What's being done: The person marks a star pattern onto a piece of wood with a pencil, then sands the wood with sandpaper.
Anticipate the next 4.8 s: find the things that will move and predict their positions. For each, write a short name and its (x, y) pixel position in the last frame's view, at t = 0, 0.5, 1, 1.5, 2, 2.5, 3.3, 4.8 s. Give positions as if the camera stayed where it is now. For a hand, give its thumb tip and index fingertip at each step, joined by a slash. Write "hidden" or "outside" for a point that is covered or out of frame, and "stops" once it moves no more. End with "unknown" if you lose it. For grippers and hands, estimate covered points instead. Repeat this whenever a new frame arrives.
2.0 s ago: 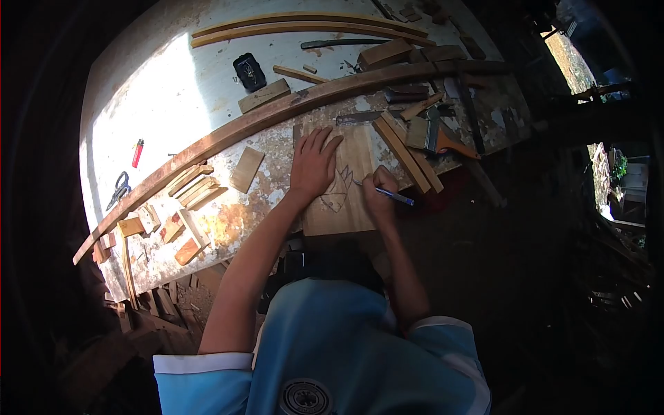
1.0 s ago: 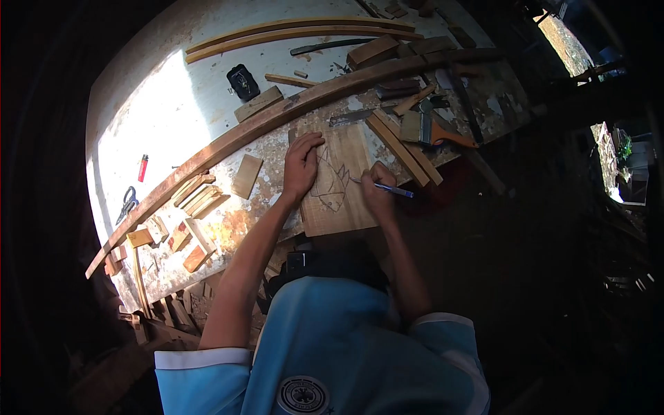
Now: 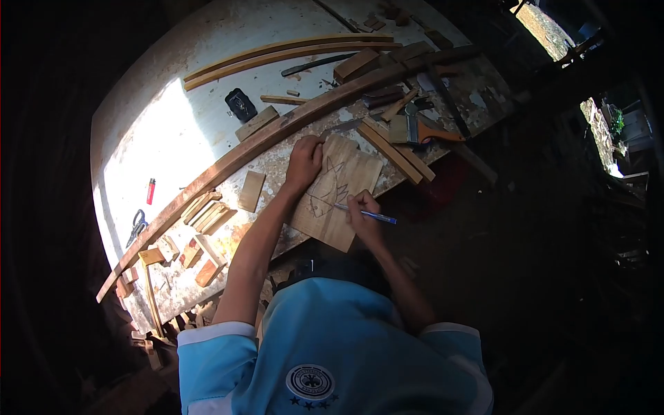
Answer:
blue pen: (368, 214) (354, 190) (351, 196) (349, 198) (345, 202) (341, 203) (341, 202) (345, 196)
right hand: (348, 198)/(353, 206) (332, 179)/(339, 183) (330, 180)/(339, 187) (327, 184)/(336, 189) (324, 189)/(333, 192) (320, 193)/(330, 196) (320, 194)/(330, 196) (323, 188)/(332, 192)

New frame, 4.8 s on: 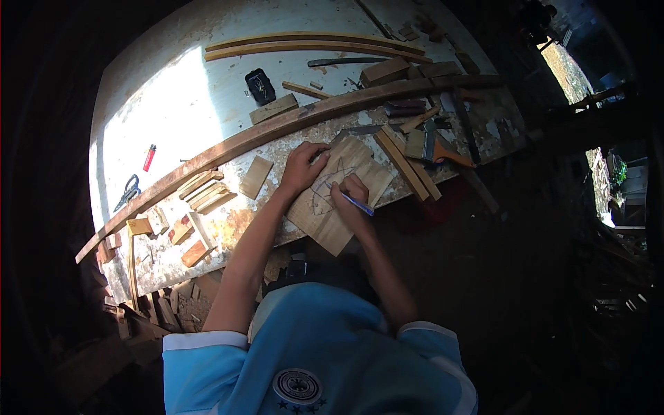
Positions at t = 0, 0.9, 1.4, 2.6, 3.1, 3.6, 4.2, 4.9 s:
blue pen: (353, 200) (353, 201) (356, 199) (365, 192) (363, 195) (363, 194) (355, 187) (349, 192)

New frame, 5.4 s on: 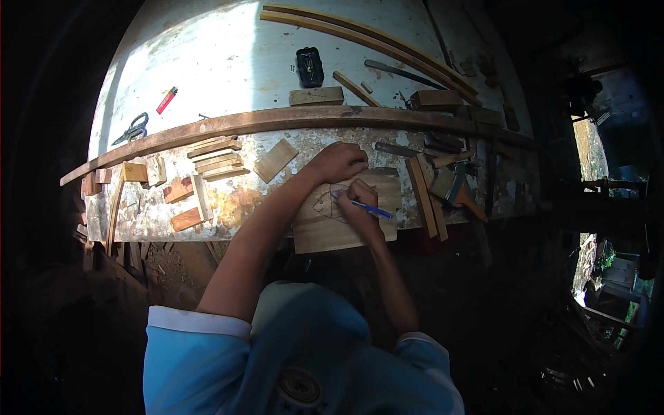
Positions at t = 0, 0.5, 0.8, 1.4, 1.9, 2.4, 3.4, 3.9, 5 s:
flat wooden board: (344, 212) (345, 211) (344, 211) (345, 211) (348, 215) (351, 213) (341, 200) (335, 199) (353, 192)
blue pen: (366, 207) (361, 218) (357, 211) (391, 205) (438, 272) (395, 231) (411, 188) stops
folded sandpaper: (444, 142) (444, 142) (444, 142) (444, 142) (444, 142) (444, 142) (444, 144) (391, 196) (386, 197)
left hand: (364, 167)/(363, 164) (363, 167)/(362, 163) (364, 166)/(362, 163) (365, 167)/(362, 164) (358, 177)/(360, 172) (333, 211)/(338, 201) (314, 191)/(287, 181) (314, 189)/(286, 180) (350, 231)/(355, 204)
right hand: (341, 194)/(353, 201) (335, 202)/(346, 212) (331, 197)/(344, 207) (378, 186)/(376, 194) (449, 260)/(434, 245) (404, 226)/(402, 215) (445, 149)/(444, 139) (388, 205)/(395, 201) (377, 215)/(385, 199)

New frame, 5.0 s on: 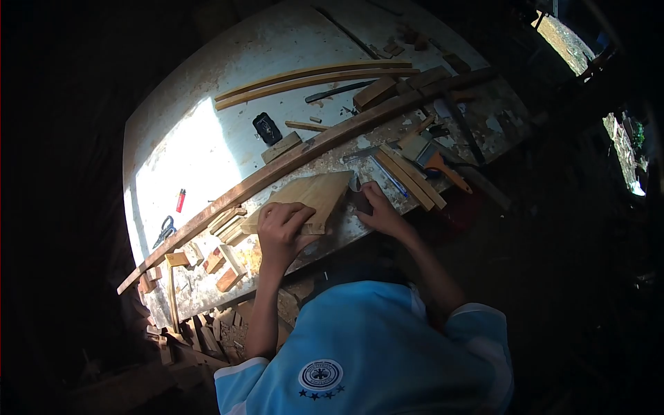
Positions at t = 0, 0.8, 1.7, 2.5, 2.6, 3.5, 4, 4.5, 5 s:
flat wooden board: (306, 202) (306, 216) (310, 197) (318, 194) (314, 194) (322, 197) (321, 200) (315, 195) (317, 195)
folded sandpaper: (359, 195) (362, 204) (339, 187) (337, 200) (350, 179) (326, 218) (319, 185) (331, 186) (330, 186)
left hand: (321, 232)/(311, 210) (317, 248)/(296, 236) (266, 194)/(278, 188) (281, 199)/(288, 194) (282, 200)/(288, 194) (285, 197)/(279, 185) (280, 191)/(279, 184) (338, 194)/(333, 174) (352, 207)/(338, 178)
right hand: (360, 213)/(359, 197) (369, 217)/(358, 195) (326, 200)/(329, 177) (332, 216)/(325, 195) (336, 196)/(335, 173) (323, 230)/(319, 204) (321, 208)/(316, 192) (357, 179)/(365, 164) (361, 177)/(356, 160)

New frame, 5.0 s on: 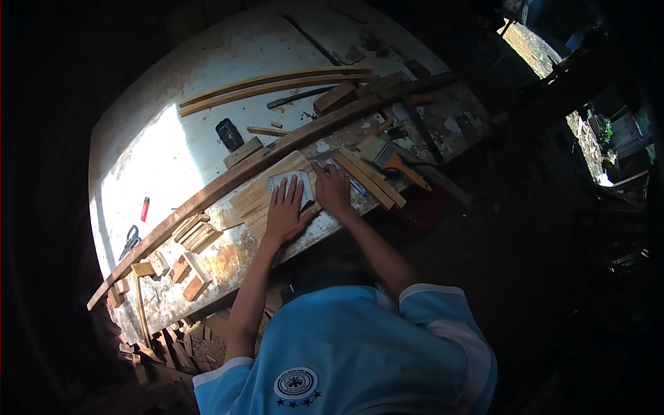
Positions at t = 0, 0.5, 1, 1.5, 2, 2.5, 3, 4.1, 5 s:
folded sandpaper: (290, 189) (294, 190) (289, 191) (282, 205) (236, 194) (269, 199) (253, 193) (251, 191) (270, 198)
left hand: (313, 209)/(299, 181) (303, 203)/(305, 191) (305, 209)/(305, 189) (291, 215)/(287, 196) (264, 207)/(259, 187) (283, 213)/(282, 193) (280, 210)/(277, 192) (277, 204)/(273, 190) (285, 211)/(284, 194)
right hand: (321, 179)/(316, 163) (319, 179)/(316, 162) (319, 179)/(316, 163) (318, 178)/(315, 161) (307, 175)/(307, 161) (306, 172)/(305, 153) (306, 173)/(304, 153) (306, 173)/(304, 152) (312, 173)/(304, 154)

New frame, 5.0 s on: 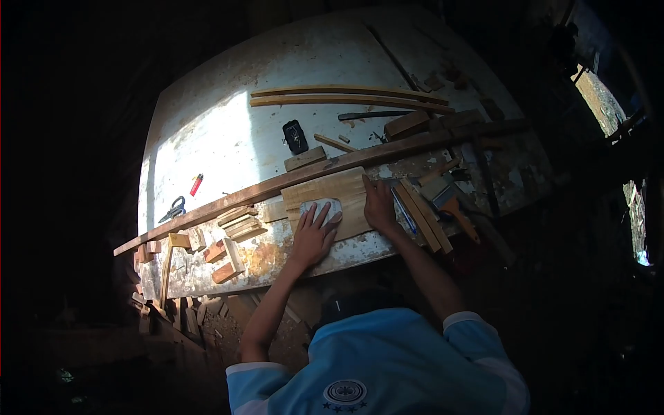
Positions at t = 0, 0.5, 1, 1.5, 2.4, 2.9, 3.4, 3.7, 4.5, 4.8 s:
flat wooden board: (329, 205) (336, 209) (353, 208) (351, 218) (379, 211) (378, 211) (369, 212) stops
folded sandpaper: (322, 212) (321, 212) (317, 192) (332, 186) (324, 197) (348, 213) (377, 207) (381, 198) (377, 183) (409, 206)
left hand: (333, 228)/(336, 211) (338, 233)/(340, 213) (325, 199)/(327, 190) (338, 193)/(344, 189) (345, 206)/(342, 187) (339, 203)/(344, 205) (334, 206)/(327, 190) (335, 207)/(327, 190) (333, 207)/(326, 190) (340, 205)/(319, 193)
right hand: (369, 197)/(366, 176) (353, 186)/(361, 183) (358, 187)/(366, 161) (353, 185)/(358, 168) (390, 177)/(397, 165) (352, 205)/(341, 197) (373, 215)/(367, 195) (373, 208)/(366, 192) (362, 203)/(360, 185) (396, 222)/(391, 202)

